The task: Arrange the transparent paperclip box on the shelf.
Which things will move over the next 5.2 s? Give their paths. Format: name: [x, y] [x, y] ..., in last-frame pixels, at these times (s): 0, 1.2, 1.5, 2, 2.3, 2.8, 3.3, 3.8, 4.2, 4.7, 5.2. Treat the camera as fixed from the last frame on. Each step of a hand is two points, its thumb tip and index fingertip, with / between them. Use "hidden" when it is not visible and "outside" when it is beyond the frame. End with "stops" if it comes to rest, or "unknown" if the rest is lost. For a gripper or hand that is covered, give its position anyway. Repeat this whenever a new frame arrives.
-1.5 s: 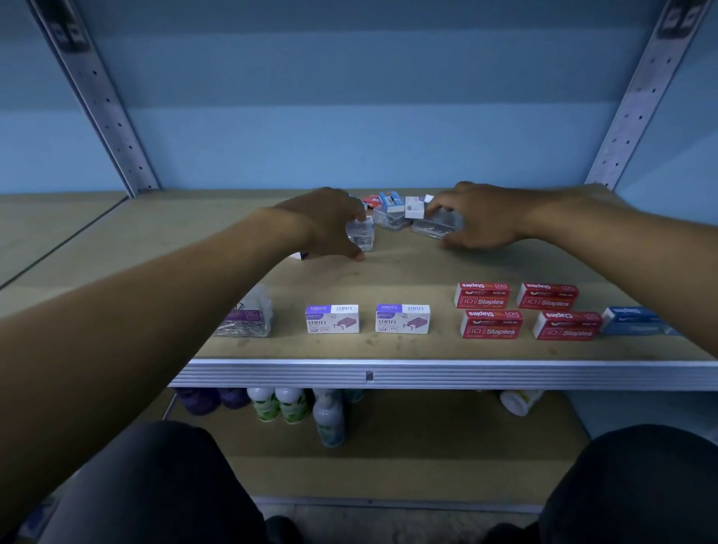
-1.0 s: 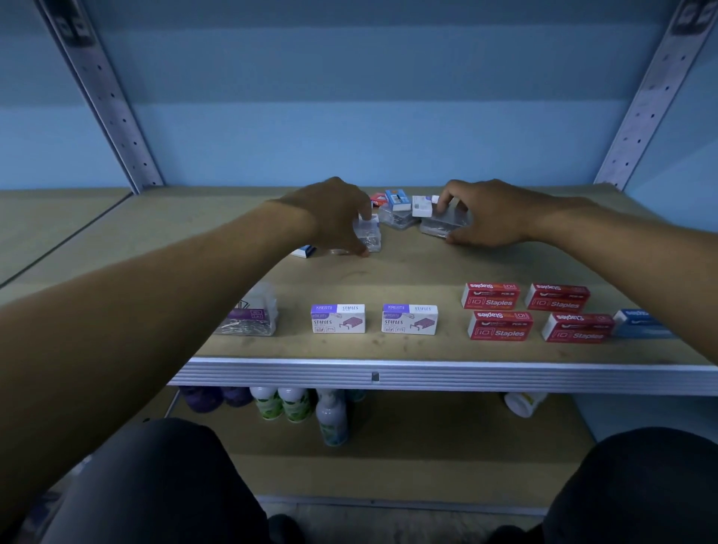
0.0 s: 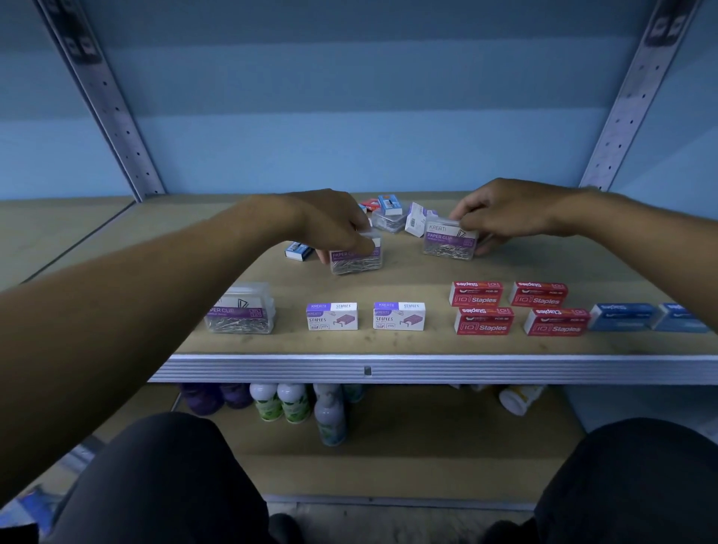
clear paperclip box with purple label: [357, 257] [210, 253] [191, 265] [194, 272] [204, 278] stops
clear paperclip box with purple label: [450, 240] [284, 244] [251, 258] [247, 270] stops
blue staple box: [298, 251] [298, 251] [298, 251] [298, 251] [298, 251] [298, 251] [298, 251] [298, 252] [303, 247] [309, 251] [317, 258]
blue staple box: hidden hidden hidden hidden hidden [324, 222] [324, 222] [332, 219] [333, 222] [364, 234] [379, 253]
left hand: [369, 244]/[357, 251] [201, 252]/[214, 237] [178, 261]/[196, 249] [180, 270]/[198, 258] [194, 250]/[209, 235] [272, 230]/[274, 219] [314, 244]/[306, 233] [322, 254]/[308, 240] [311, 253]/[311, 238] [303, 242]/[317, 241] [316, 247]/[330, 245]
right hand: [465, 226]/[447, 237] [282, 232]/[279, 231] [249, 246]/[245, 249] [241, 264]/[238, 262] [264, 232]/[260, 236] [381, 215]/[365, 220] [364, 222]/[350, 208] [342, 226]/[326, 212] [347, 212]/[337, 213] [382, 225]/[372, 226] [394, 247]/[386, 245]

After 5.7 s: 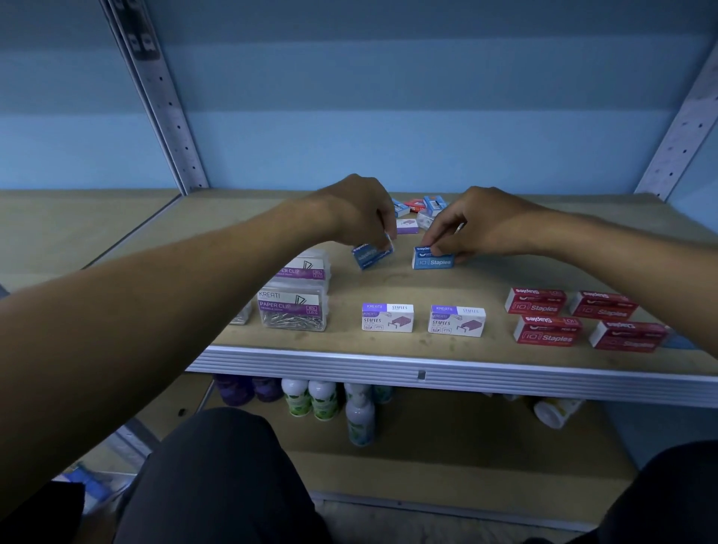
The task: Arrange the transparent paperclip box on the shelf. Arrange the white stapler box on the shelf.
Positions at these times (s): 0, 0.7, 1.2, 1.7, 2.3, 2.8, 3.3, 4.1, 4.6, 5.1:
blue staple box: [372, 252] [371, 246] [357, 254] [368, 249] [520, 242] [652, 272] [648, 296] [657, 305] stops
blue staple box: [433, 258] [433, 258] [432, 257] [436, 252] [623, 249] outside outside outside outside hidden
left hand: [388, 239]/[392, 234] [361, 242]/[364, 231] [353, 253]/[358, 243] [368, 249]/[370, 239] [526, 242]/[522, 234] [681, 276]/[663, 258] [684, 300]/[665, 280] [609, 249]/[557, 251] [447, 252]/[427, 244] [413, 240]/[406, 218]
right hand: [434, 250]/[424, 247] [435, 248]/[421, 249] [435, 247]/[422, 248] [438, 242]/[428, 242] [626, 238]/[606, 237] outside outside [680, 256]/[659, 255] [543, 238]/[524, 230] [474, 234]/[480, 200]

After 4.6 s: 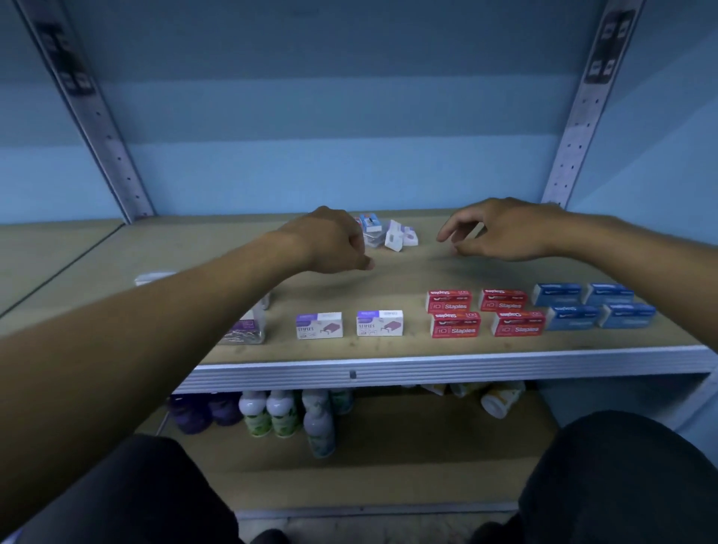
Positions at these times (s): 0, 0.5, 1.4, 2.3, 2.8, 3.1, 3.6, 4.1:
white and purple staple box: hidden [343, 241] [349, 250] [345, 267] [344, 270] [339, 274] [328, 289] [321, 299]
white and purple staple box: [394, 236] [395, 236] [395, 239] [412, 266] [409, 270] [403, 265] [387, 290] [381, 297]
left hand: [373, 263]/[357, 258] [348, 255]/[342, 235] [343, 262]/[342, 246] [349, 269]/[352, 257] [347, 273]/[351, 261] [344, 276]/[347, 265] [332, 291]/[332, 279] [325, 306]/[326, 290]
right hand: [450, 246]/[437, 240] [400, 246]/[406, 216] [396, 241]/[385, 230] [408, 247]/[400, 251] [401, 270]/[395, 262] [407, 262]/[394, 262] [384, 283]/[374, 282] [378, 288]/[369, 290]

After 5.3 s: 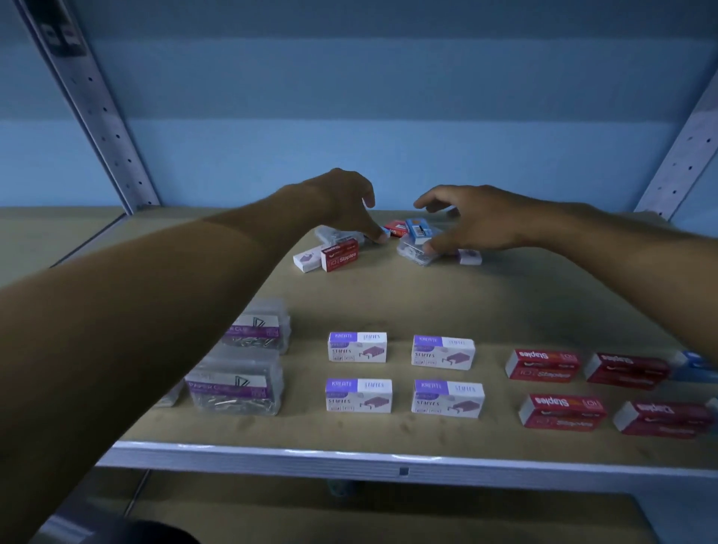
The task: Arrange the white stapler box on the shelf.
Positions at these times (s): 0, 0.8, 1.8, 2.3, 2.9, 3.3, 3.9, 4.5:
blue staple box: [381, 232] hidden [367, 293] [368, 295] [368, 295] [367, 295] [481, 294] [642, 319]
blue staple box: [418, 231] [416, 223] [457, 301] [457, 296] [445, 288] [430, 297] [570, 304] outside
left hand: [391, 235]/[374, 208] [393, 222]/[368, 206] [402, 287]/[364, 276] [386, 293]/[383, 281] [382, 290]/[386, 278] [378, 290]/[386, 280] [492, 291]/[493, 278] [662, 322]/[653, 300]
right hand: [423, 247]/[415, 204] [408, 213]/[427, 236] [415, 293]/[468, 290] [466, 298]/[452, 288] [439, 291]/[401, 255] [422, 304]/[398, 272] [569, 301]/[547, 290] outside

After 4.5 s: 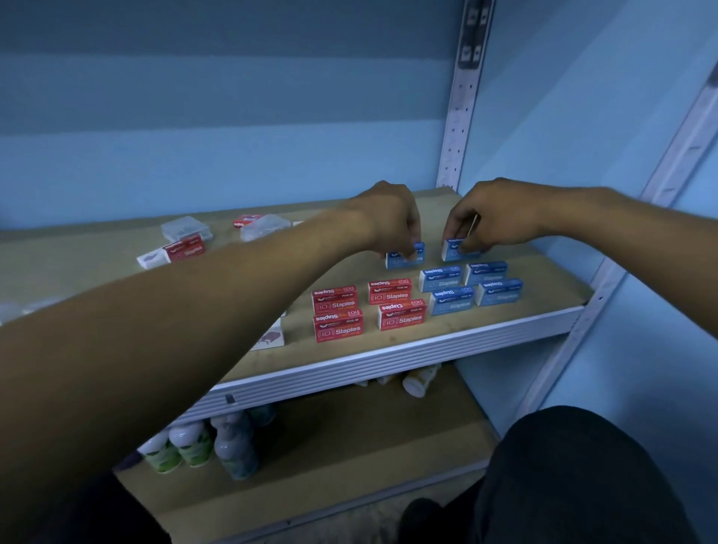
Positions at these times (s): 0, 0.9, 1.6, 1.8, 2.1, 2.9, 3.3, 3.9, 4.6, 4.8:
blue staple box: [404, 256] [424, 263] hidden hidden hidden hidden hidden hidden hidden hidden
clear paperclip box with purple label: [186, 230] [186, 230] [186, 230] [186, 230] [186, 230] [177, 236] [184, 218] [180, 226] [191, 279] [186, 277]
clear paperclip box with purple label: [266, 228] [266, 228] [266, 228] [266, 228] [266, 228] [265, 230] [261, 225] [267, 231] [269, 259] [271, 255]
left hand: [415, 255]/[412, 242] [432, 256]/[424, 243] [256, 240]/[252, 232] [210, 236]/[210, 224] [188, 228]/[183, 224] [210, 226]/[188, 221] [208, 204]/[193, 198] [228, 207]/[180, 200] [243, 259]/[198, 247] [243, 263]/[193, 248]
right hand: [462, 249]/[447, 245] [462, 254]/[452, 251] [339, 237]/[326, 239] [306, 237]/[291, 235] [286, 240]/[263, 226] [274, 242]/[245, 227] [265, 242]/[243, 217] [262, 214]/[271, 234] [261, 248]/[259, 254] [271, 254]/[257, 244]

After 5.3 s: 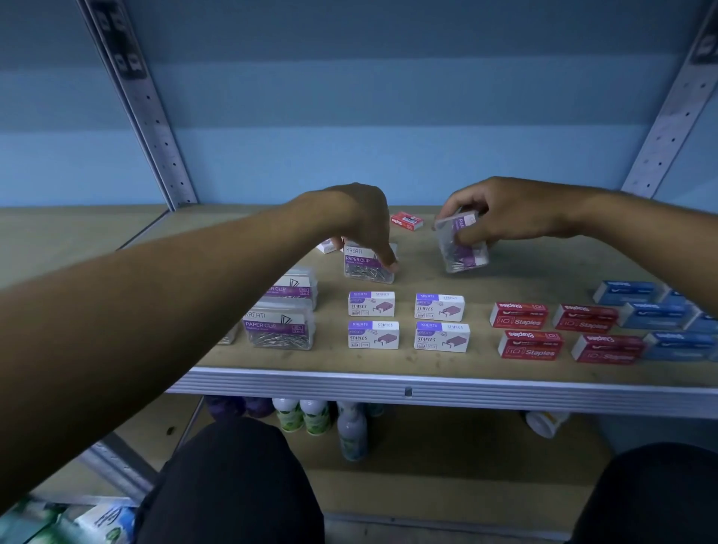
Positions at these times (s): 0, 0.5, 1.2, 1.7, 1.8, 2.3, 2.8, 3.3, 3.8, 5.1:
clear paperclip box with purple label: [369, 261] [369, 261] [363, 256] [277, 245] [257, 244] [225, 257] stops
clear paperclip box with purple label: [461, 242] [450, 262] [436, 256] [358, 249] [342, 248] [299, 252] [299, 261] stops
red staple box: [355, 240] [355, 240] [355, 240] [355, 240] [355, 240] [355, 240] [355, 240] [355, 240] [355, 242] [368, 269]
red staple box: [407, 221] [407, 221] [407, 221] [407, 221] [407, 221] [407, 221] [407, 221] [407, 221] [407, 221] [420, 263]
left hand: [400, 267]/[379, 243] [389, 266]/[387, 243] [375, 253]/[379, 235] [293, 238]/[302, 219] [274, 237]/[283, 216] [240, 249]/[253, 231] [248, 249]/[255, 229] [325, 221]/[316, 213] [366, 227]/[366, 218] [373, 264]/[384, 258]
right hand: [456, 238]/[438, 228] [445, 265]/[431, 242] [433, 250]/[418, 242] [355, 239]/[342, 230] [335, 240]/[323, 230] [290, 248]/[280, 241] [300, 228]/[293, 229] [399, 207]/[384, 213] [419, 223]/[415, 213] [425, 263]/[419, 260]

